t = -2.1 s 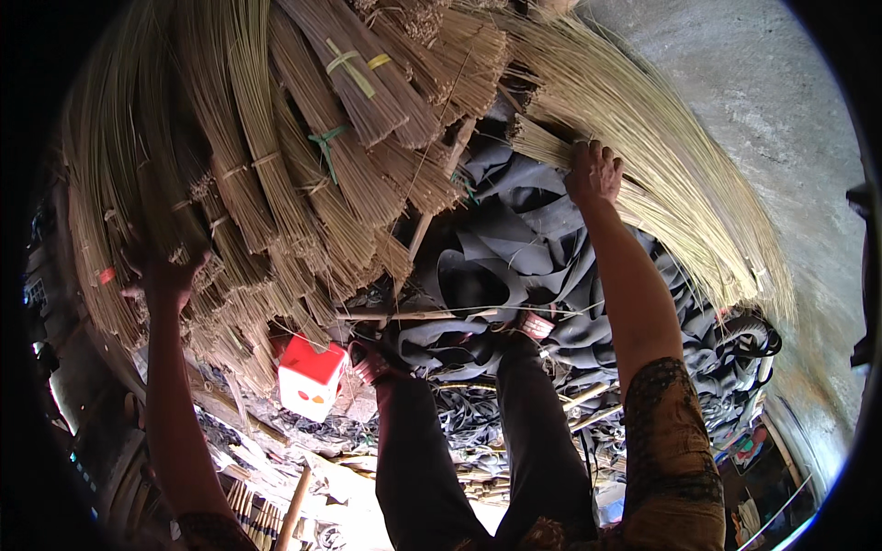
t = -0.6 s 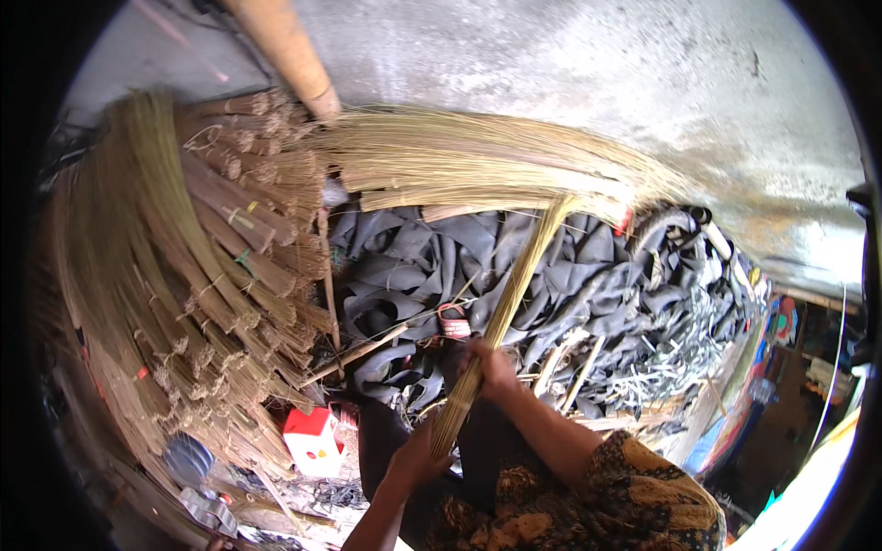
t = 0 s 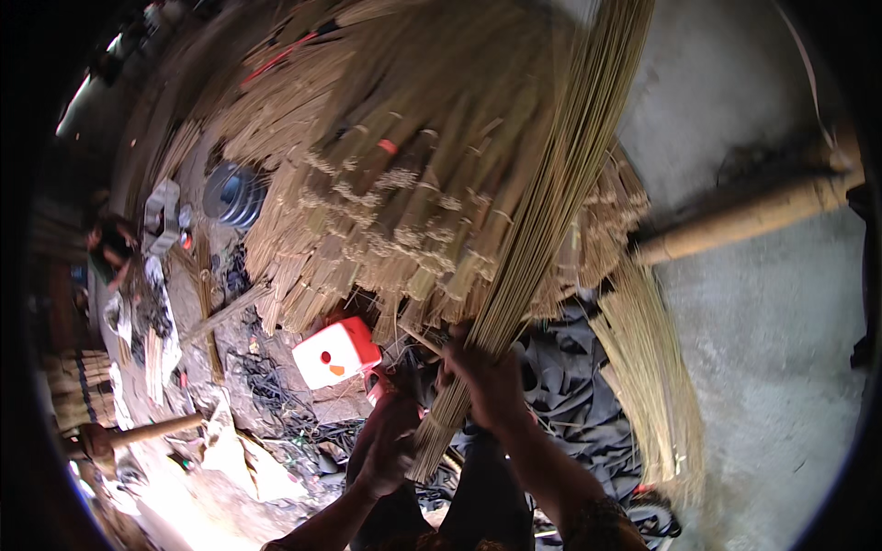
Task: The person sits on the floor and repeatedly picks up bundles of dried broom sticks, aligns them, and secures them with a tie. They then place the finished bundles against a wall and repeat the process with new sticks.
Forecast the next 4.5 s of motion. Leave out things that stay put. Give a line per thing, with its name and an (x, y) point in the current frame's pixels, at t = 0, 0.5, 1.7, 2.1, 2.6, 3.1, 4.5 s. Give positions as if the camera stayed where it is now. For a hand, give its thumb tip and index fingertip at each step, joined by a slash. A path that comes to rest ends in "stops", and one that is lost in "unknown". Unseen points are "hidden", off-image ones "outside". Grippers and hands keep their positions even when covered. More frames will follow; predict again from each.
bundle of greenish broom sticks: (532, 245) (449, 117) hidden hidden hidden hidden hidden
left hand: (414, 453)/(408, 418) (324, 440)/(333, 438) (358, 462)/(364, 458) (294, 445)/(302, 447) (258, 447)/(270, 449) (252, 432)/(258, 429) (210, 423)/(213, 423)
right hand: (447, 350)/(450, 335) (383, 135)/(429, 131) (259, 336)/(269, 329) (268, 401)/(268, 389) (216, 373)/(217, 370) (225, 376)/(228, 373) (217, 291)/(214, 283)

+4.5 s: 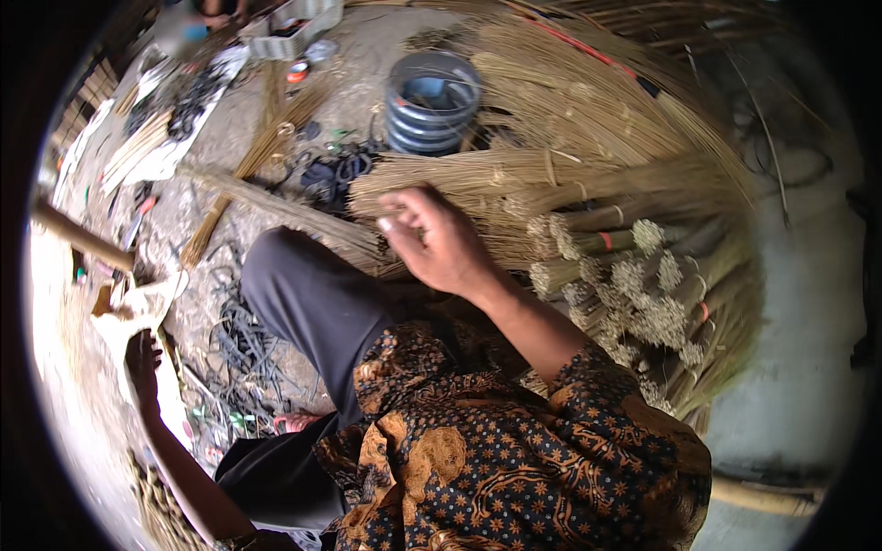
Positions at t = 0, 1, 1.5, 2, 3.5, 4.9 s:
bundle of greenish broom sticks: hidden (720, 262) (710, 256) (515, 72) (153, 322) (213, 303)
left hand: (143, 336)/(147, 333) (227, 535)/(213, 485) outside (186, 344)/(196, 312) (199, 395)/(192, 394) (264, 333)/(270, 334)
right hand: (387, 225)/(391, 203) (691, 257)/(699, 267) (724, 240)/(713, 236) (438, 150)/(451, 104) (170, 118)/(167, 123) (260, 332)/(265, 333)

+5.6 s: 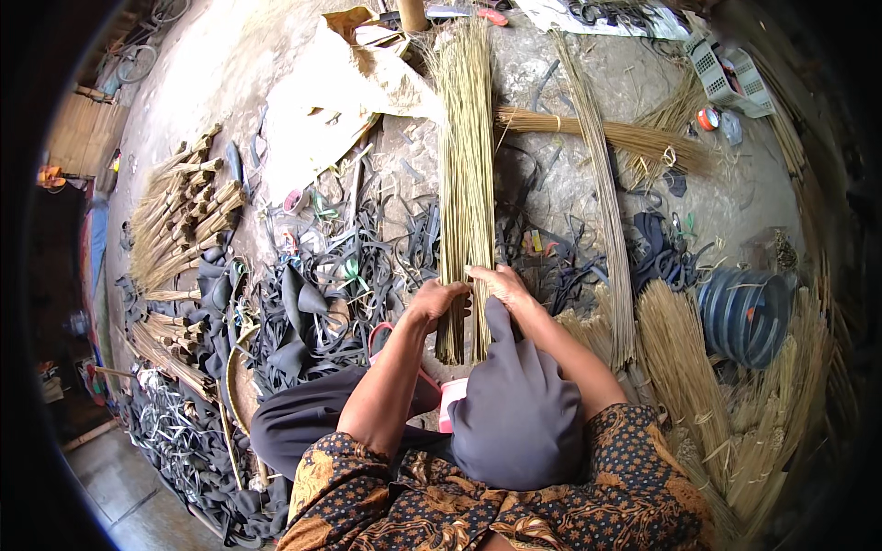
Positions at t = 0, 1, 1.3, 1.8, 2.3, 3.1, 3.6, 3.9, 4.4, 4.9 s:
bundle of greenish broom sticks: (463, 193) (394, 159) (418, 142) (519, 258) (407, 218) (532, 177) (511, 158) (513, 135) (294, 145) (297, 161)
left hand: (467, 286)/(468, 292) (424, 282)/(418, 298) (444, 298)/(431, 316) (489, 362)/(470, 335) (455, 320)/(452, 301) (492, 351)/(487, 334) (456, 342)/(440, 326) (402, 309)/(393, 288) (291, 272)/(277, 256) (285, 270)/(271, 264)
right hand: (469, 270)/(468, 271) (547, 228)/(556, 233) (541, 221)/(580, 197) (341, 376)/(325, 332) (382, 328)/(378, 313) (439, 275)/(431, 249) (415, 247)/(413, 239) (391, 216)/(389, 212) (476, 233)/(480, 243) (467, 247)/(475, 251)

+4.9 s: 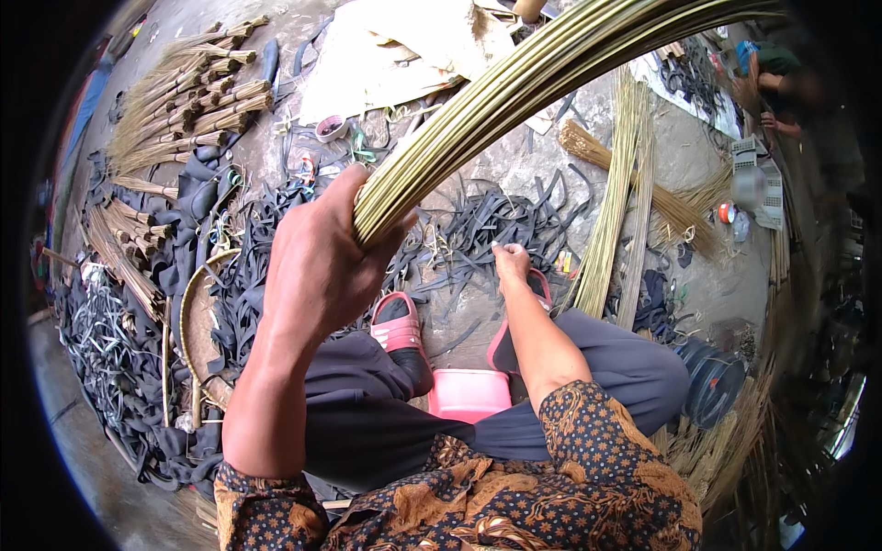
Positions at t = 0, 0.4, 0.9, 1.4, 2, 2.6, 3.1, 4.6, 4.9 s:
bundle of greenish broom sticks: (489, 103) (551, 91) (573, 129) (569, 172) (654, 319) (615, 221) (565, 175) (590, 204) (568, 178)
black rubber strip: (498, 252) (488, 250) (466, 280) (458, 263) (513, 340) (482, 245) (475, 249) (489, 273) (483, 281)
left hand: (406, 219)/(380, 202) (410, 194)/(396, 182) (407, 216)/(397, 207) (432, 228)/(421, 194) (508, 406)/(500, 377) (482, 281)/(475, 271) (463, 249)/(449, 224) (471, 267)/(452, 254) (486, 273)/(461, 249)
right hand: (494, 241)/(498, 247) (498, 242)/(487, 245) (488, 328)/(467, 302) (489, 300)/(481, 287) (527, 318)/(527, 310) (496, 266)/(508, 246) (483, 296)/(476, 288) (508, 296)/(495, 303) (508, 351)/(496, 363)

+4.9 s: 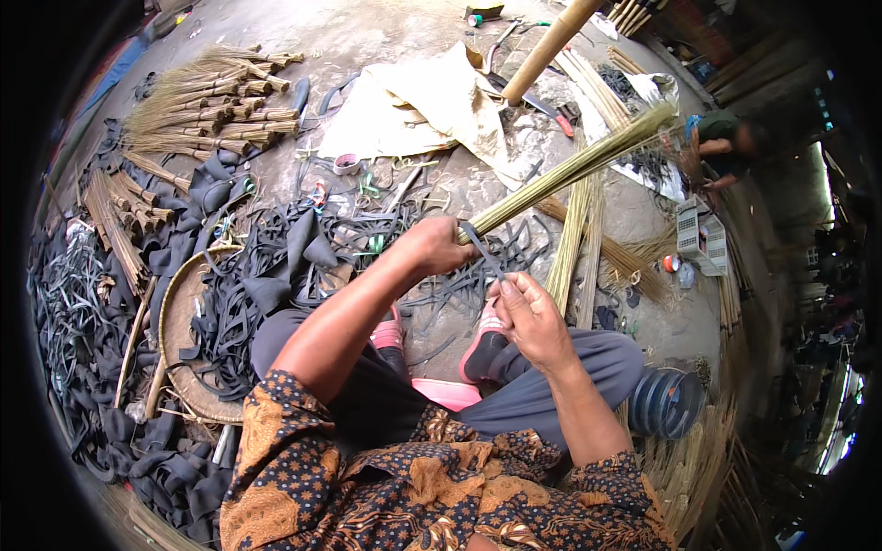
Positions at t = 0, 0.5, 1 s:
bundle of greenish broom sticks: (537, 189) (613, 234) (592, 212)
black rubber strip: (481, 248) (515, 280) (499, 252)
left hand: (481, 251)/(461, 240) (530, 285)/(519, 300) (507, 270)/(482, 246)
right hand: (503, 283)/(492, 300) (534, 284)/(527, 282) (518, 255)/(522, 221)

